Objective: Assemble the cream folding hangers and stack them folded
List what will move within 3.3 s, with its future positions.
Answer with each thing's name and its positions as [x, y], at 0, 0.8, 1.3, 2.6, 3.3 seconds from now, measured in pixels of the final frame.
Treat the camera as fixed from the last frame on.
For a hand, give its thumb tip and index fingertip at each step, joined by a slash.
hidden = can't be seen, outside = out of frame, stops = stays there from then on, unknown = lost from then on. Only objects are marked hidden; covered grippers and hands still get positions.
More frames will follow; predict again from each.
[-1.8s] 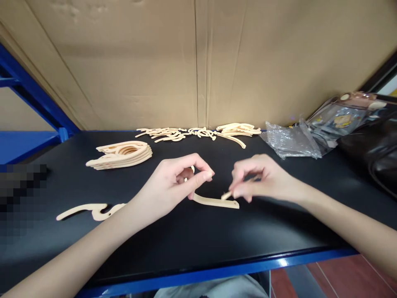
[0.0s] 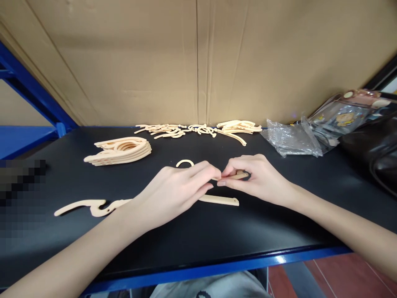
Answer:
cream hanger arm piece: [233, 176] [230, 184] [230, 179] [231, 181] [228, 183]
left hand: [206, 183]/[215, 179] [200, 185]/[212, 188] [207, 179]/[211, 181] [204, 181]/[212, 181] [197, 181]/[200, 186]
right hand: [218, 184]/[226, 183] [216, 190]/[224, 191] [216, 186]/[223, 186] [218, 187]/[223, 188] [215, 188]/[220, 189]

